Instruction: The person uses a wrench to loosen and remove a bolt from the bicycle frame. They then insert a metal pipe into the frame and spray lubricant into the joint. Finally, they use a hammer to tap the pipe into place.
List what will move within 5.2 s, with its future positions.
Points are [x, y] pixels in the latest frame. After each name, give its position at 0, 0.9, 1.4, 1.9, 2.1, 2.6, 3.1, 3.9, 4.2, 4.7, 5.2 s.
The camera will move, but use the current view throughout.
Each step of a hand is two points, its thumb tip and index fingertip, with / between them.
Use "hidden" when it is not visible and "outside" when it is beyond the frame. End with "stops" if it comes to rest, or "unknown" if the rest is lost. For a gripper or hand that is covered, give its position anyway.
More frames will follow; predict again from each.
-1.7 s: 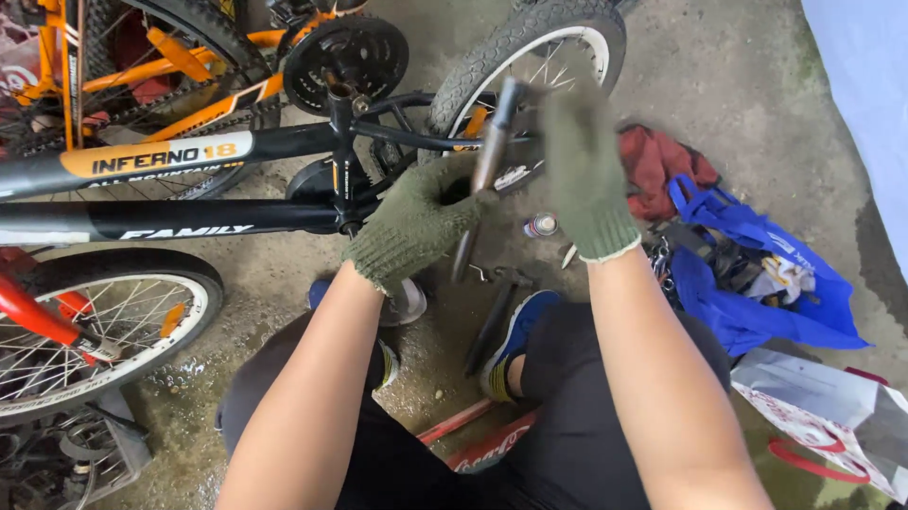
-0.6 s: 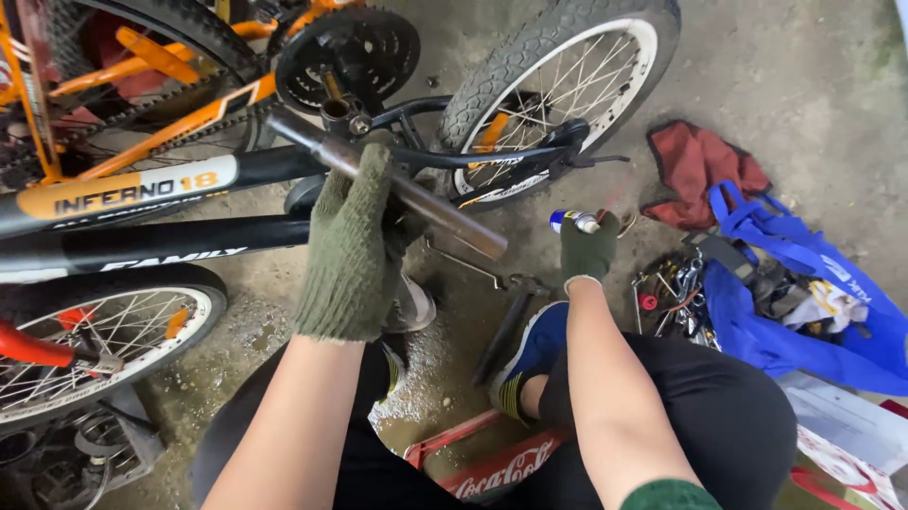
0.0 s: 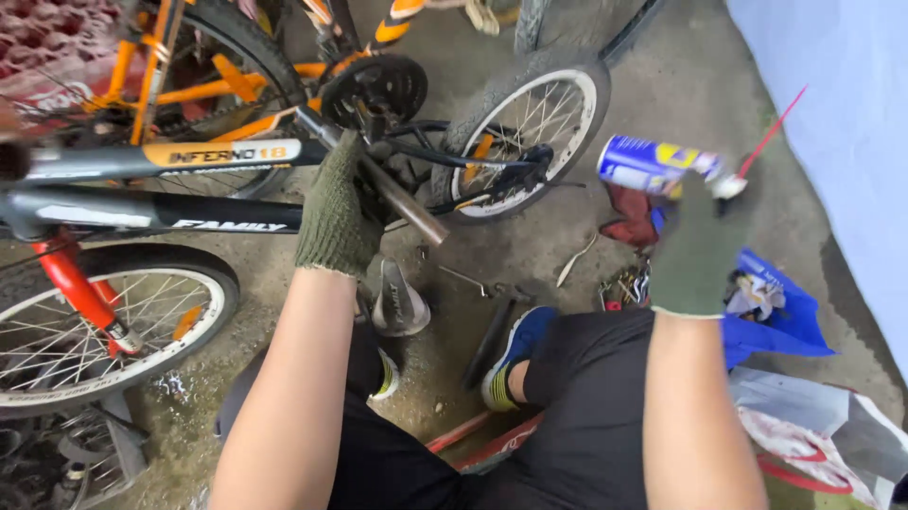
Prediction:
rusty metal seat post pipe: [372, 173] [345, 169] [368, 163] [385, 166] [389, 163] [391, 167] [390, 168] [350, 141] [355, 138] [366, 138] [370, 139]
blue lubricant spray can with red straw: [664, 169] [498, 158] [480, 180] [479, 196] [483, 196] [481, 201] [480, 201] [499, 188] [497, 193] [481, 195] [479, 194]
left hand: [330, 141]/[369, 136] [313, 132]/[351, 133] [354, 133]/[372, 130] [371, 148]/[372, 129] [379, 150]/[378, 126] [379, 148]/[378, 130] [377, 152]/[376, 130] [373, 138]/[356, 134] [360, 131]/[337, 126] [361, 144]/[346, 126] [363, 143]/[352, 129]
right hand: [690, 186]/[736, 157] [484, 151]/[511, 81] [456, 178]/[475, 112] [452, 196]/[466, 135] [456, 199]/[468, 137] [454, 202]/[466, 142] [453, 202]/[464, 143] [476, 182]/[487, 119] [466, 192]/[493, 128] [456, 191]/[471, 134] [450, 191]/[466, 137]

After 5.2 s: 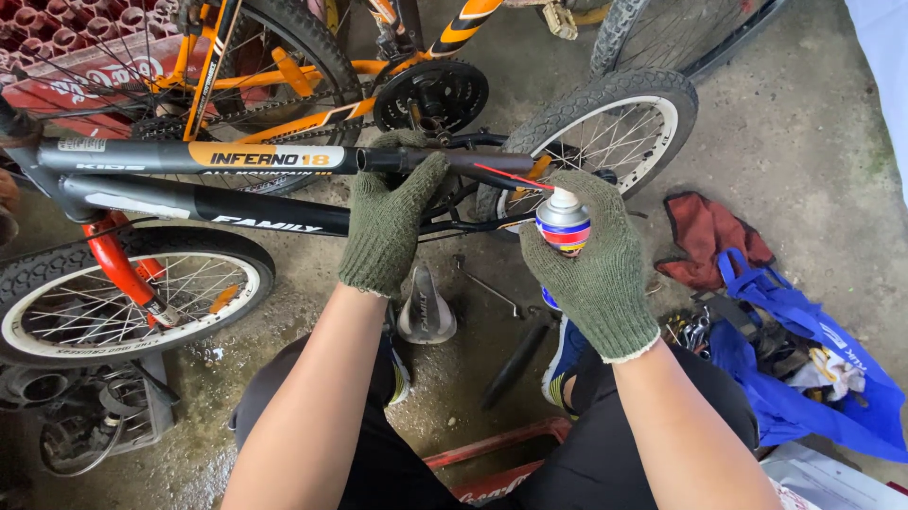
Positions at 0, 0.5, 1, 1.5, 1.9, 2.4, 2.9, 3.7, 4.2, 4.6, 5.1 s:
rusty metal seat post pipe: [444, 162] [444, 161] [448, 164] [445, 160] [438, 159] [440, 168] [442, 168] [438, 165] [379, 164] [412, 188] [430, 195]
blue lubricant spray can with red straw: [562, 244] [561, 241] [564, 239] [571, 235] [578, 233] [577, 237] [586, 234] [607, 226] [582, 242] [539, 272] [535, 275]
left hand: [437, 166]/[426, 147] [435, 165]/[425, 145] [440, 166]/[428, 148] [432, 162]/[426, 147] [420, 159]/[413, 150] [432, 176]/[415, 157] [415, 181]/[413, 151] [435, 179]/[412, 143] [349, 175]/[334, 153] [406, 186]/[385, 156] [426, 190]/[408, 159]
right hand: [528, 234]/[560, 179] [531, 229]/[564, 176] [529, 229]/[568, 172] [530, 226]/[584, 168] [549, 218]/[583, 167] [547, 223]/[581, 171] [540, 214]/[594, 165] [569, 203]/[628, 163] [559, 246]/[589, 211] [552, 248]/[553, 249] [520, 272]/[533, 260]

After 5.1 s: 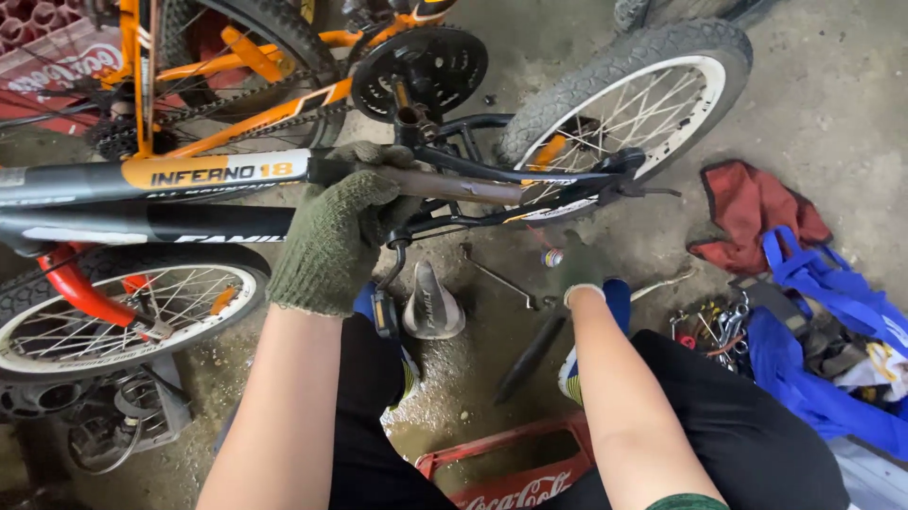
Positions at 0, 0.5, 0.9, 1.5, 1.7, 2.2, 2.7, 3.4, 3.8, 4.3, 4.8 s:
rusty metal seat post pipe: [414, 183] [492, 187] [510, 187] [466, 196] [471, 197] [510, 169] [531, 165] [506, 154] [506, 150] [497, 141] [485, 111]
old white toothbrush: [658, 286] [658, 286] [658, 286] [670, 275] [708, 266] outside hidden [490, 442] [478, 360] [566, 286] [536, 311]
left hand: [407, 178]/[388, 140] [478, 172]/[464, 158] [476, 170]/[479, 157] [418, 172]/[436, 170] [435, 172]/[440, 172] [469, 167]/[455, 169] [456, 165]/[468, 185] [457, 171]/[448, 154] [471, 178]/[458, 141] [451, 178]/[437, 139] [394, 145]/[409, 135]
right hand: [538, 254]/[553, 239] [675, 235]/[704, 238] [644, 302]/[648, 305] [651, 290]/[655, 296] [674, 292]/[677, 295] [774, 281]/[775, 245] [624, 285]/[630, 243] [581, 256]/[591, 198] [563, 258]/[573, 204] [532, 256]/[527, 200] [558, 244]/[553, 209]

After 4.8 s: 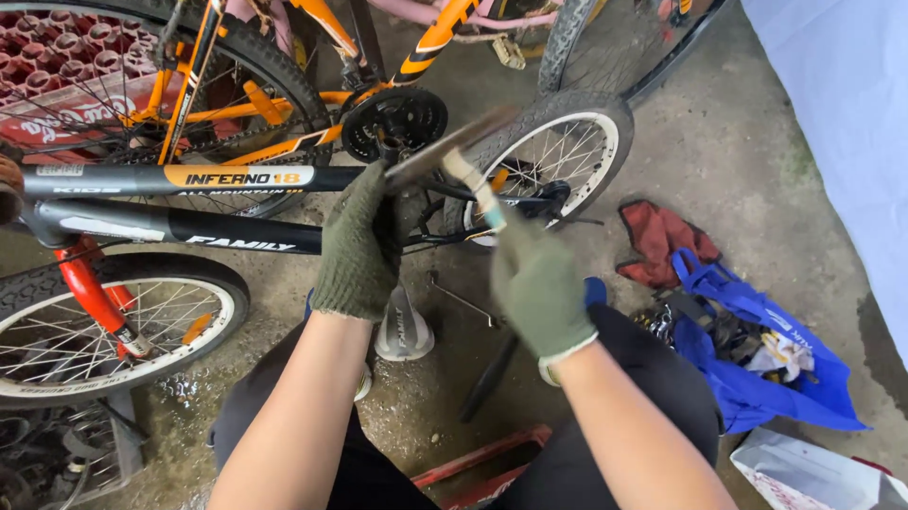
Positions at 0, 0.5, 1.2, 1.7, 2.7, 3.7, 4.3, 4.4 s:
rusty metal seat post pipe: [440, 153] [477, 168] [468, 162] [477, 167] [469, 168] [477, 173] [477, 163] [474, 162]
old white toothbrush: [485, 198] [507, 174] [512, 175] [481, 203] [474, 211] [484, 199] [559, 156] [504, 189]
left hand: [374, 175]/[382, 171] [397, 187]/[418, 188] [397, 182]/[414, 190] [391, 197]/[414, 212] [404, 188]/[407, 222] [408, 189]/[424, 204] [411, 188]/[433, 186] [412, 188]/[433, 188]
right hand: [498, 243]/[493, 219] [515, 221]/[509, 185] [496, 251]/[486, 212] [532, 219]/[533, 185] [495, 251]/[489, 217] [502, 254]/[496, 218] [545, 208]/[547, 176] [519, 231]/[516, 196]

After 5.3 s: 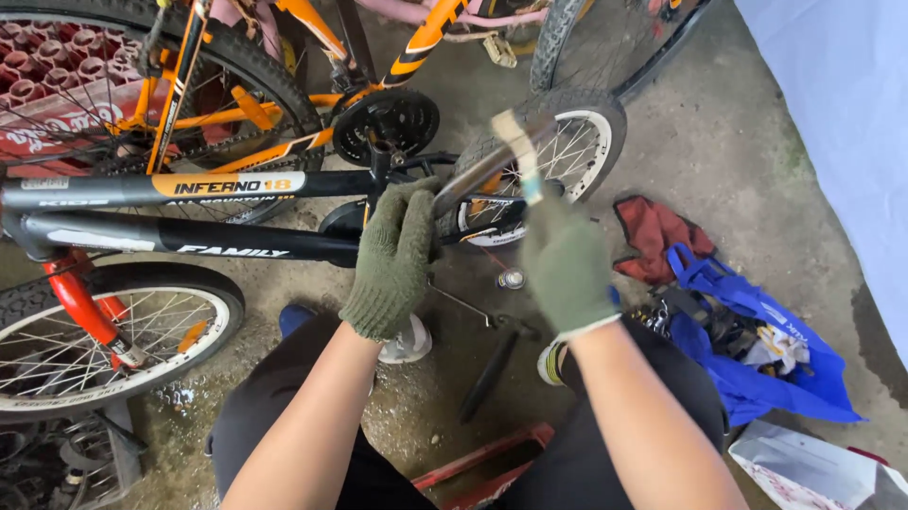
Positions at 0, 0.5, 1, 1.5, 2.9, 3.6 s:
rusty metal seat post pipe: [478, 173] [467, 152] [466, 154] [467, 151] [479, 158] [466, 142]
old white toothbrush: [526, 164] [480, 209] [509, 171] [474, 207] [480, 206] [479, 201]
left hand: [426, 199]/[438, 191] [434, 204]/[438, 176] [405, 196]/[433, 183] [403, 184]/[419, 198] [416, 187]/[426, 210] [400, 180]/[417, 204]
right hand: [528, 224]/[526, 187] [504, 249]/[492, 201] [509, 235]/[501, 192] [498, 247]/[484, 203] [501, 247]/[494, 211] [499, 240]/[493, 202]

